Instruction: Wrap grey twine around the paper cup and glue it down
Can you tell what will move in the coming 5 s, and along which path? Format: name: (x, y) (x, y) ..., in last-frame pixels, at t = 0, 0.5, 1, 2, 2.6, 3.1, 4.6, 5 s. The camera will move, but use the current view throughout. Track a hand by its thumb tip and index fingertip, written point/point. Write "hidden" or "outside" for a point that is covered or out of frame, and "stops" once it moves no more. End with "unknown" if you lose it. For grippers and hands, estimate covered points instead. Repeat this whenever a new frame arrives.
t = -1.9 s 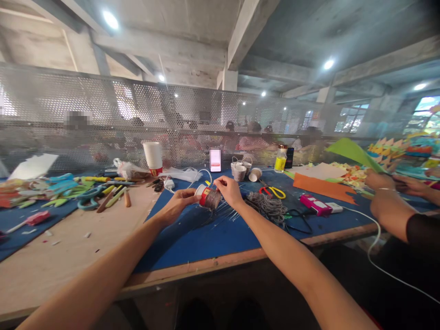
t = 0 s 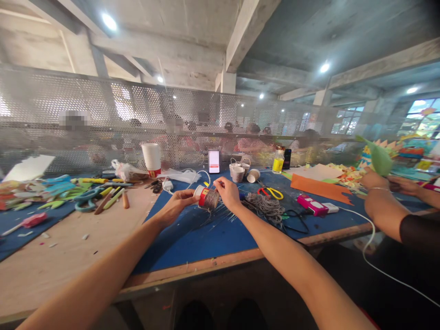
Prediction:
red and white paper cup wrapped in twine: (206, 198) (206, 198) (206, 198) (199, 193) (201, 194) (201, 196) (204, 189) (202, 188)
grey twine strand: (211, 213) (211, 213) (210, 213) (209, 207) (209, 207) (210, 208) (209, 200) (209, 200)
left hand: (202, 197)/(204, 198) (202, 198)/(203, 200) (201, 197)/(203, 200) (195, 189)/(194, 193) (198, 191)/(198, 194) (198, 191)/(199, 195) (200, 186)/(200, 190) (199, 185)/(198, 190)
right hand: (214, 182)/(213, 186) (214, 184)/(213, 188) (213, 185)/(213, 189) (205, 189)/(206, 188) (207, 191)/(208, 192) (208, 192)/(206, 192) (235, 198)/(240, 194) (235, 190)/(237, 187)

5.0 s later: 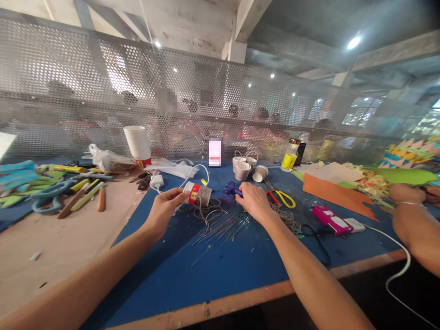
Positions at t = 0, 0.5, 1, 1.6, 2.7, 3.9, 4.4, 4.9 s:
blue hot glue gun: (232, 191) (224, 184) (215, 195) (213, 198) (213, 199) (215, 198) (216, 195) (217, 194)
right hand: (239, 194)/(241, 190) (220, 193)/(223, 191) (211, 206)/(216, 204) (210, 208)/(221, 209) (209, 212)/(223, 209) (210, 209)/(225, 207) (212, 208)/(226, 206) (212, 206)/(226, 205)

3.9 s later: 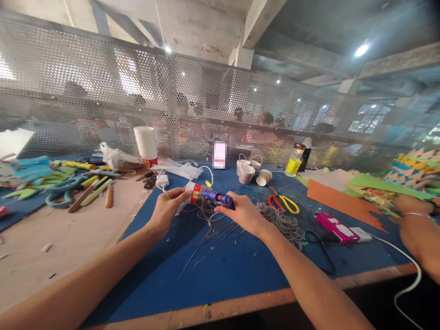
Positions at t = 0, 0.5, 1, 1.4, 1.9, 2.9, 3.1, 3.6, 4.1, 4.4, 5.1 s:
red and white paper cup wrapped in twine: (197, 192) (198, 193) (199, 194) (199, 193) (201, 193) (201, 192) (200, 190) (200, 192) (204, 196) (207, 200) (208, 200)
blue hot glue gun: (219, 199) (220, 197) (222, 196) (222, 196) (226, 192) (234, 194) (240, 197) hidden hidden hidden hidden
left hand: (196, 191)/(195, 194) (197, 191)/(196, 194) (196, 191)/(195, 195) (196, 191)/(196, 195) (196, 191)/(196, 194) (195, 191)/(195, 193) (194, 190)/(194, 192) (198, 192)/(196, 193) (201, 196)/(201, 198) (204, 198)/(204, 200) (204, 200)/(205, 201)
right hand: (214, 210)/(228, 209) (215, 209)/(229, 208) (216, 207)/(229, 207) (217, 207)/(230, 206) (219, 200)/(229, 199) (230, 196)/(233, 195) (208, 207)/(214, 201) (214, 196)/(210, 194) (212, 191)/(211, 194) (214, 189)/(214, 193) (217, 189)/(216, 192)

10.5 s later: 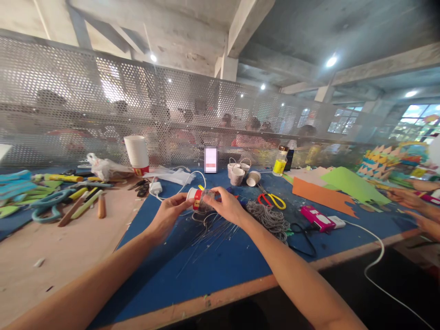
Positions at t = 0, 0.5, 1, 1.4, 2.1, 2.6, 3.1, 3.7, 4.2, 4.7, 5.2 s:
red and white paper cup wrapped in twine: (200, 199) (200, 199) (198, 202) (197, 200) (196, 201) (196, 201) (196, 201) (195, 201) (193, 198) (189, 192) (189, 192)
blue hot glue gun: hidden hidden hidden hidden (232, 198) (229, 195) (231, 183) (226, 144) (217, 188) (212, 196) (212, 197)
right hand: (204, 198)/(209, 194) (201, 205)/(207, 191) (209, 196)/(210, 193) (209, 196)/(210, 200) (238, 196)/(242, 198) (232, 200)/(233, 193) (229, 187)/(233, 181) (223, 153)/(225, 150) (210, 197)/(210, 196) (208, 204)/(212, 204) (208, 204)/(216, 207)

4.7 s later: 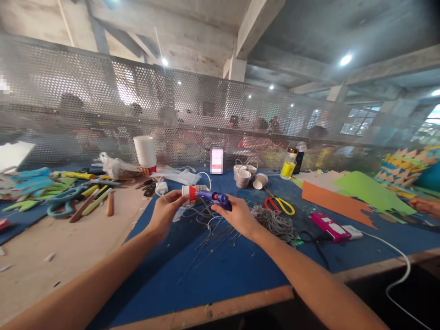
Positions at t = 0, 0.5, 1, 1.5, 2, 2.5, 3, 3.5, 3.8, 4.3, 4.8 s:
blue hot glue gun: (217, 199) (217, 200) (217, 200) (216, 201) (216, 200) (217, 200) (217, 198) (217, 198) (217, 198) (218, 197) (230, 190)
right hand: (212, 206)/(216, 206) (213, 206)/(220, 209) (213, 208)/(222, 210) (213, 208)/(222, 209) (213, 208)/(223, 210) (213, 207)/(223, 209) (214, 206)/(224, 209) (214, 205)/(224, 208) (214, 205)/(224, 208) (215, 205)/(224, 206) (224, 194)/(230, 187)

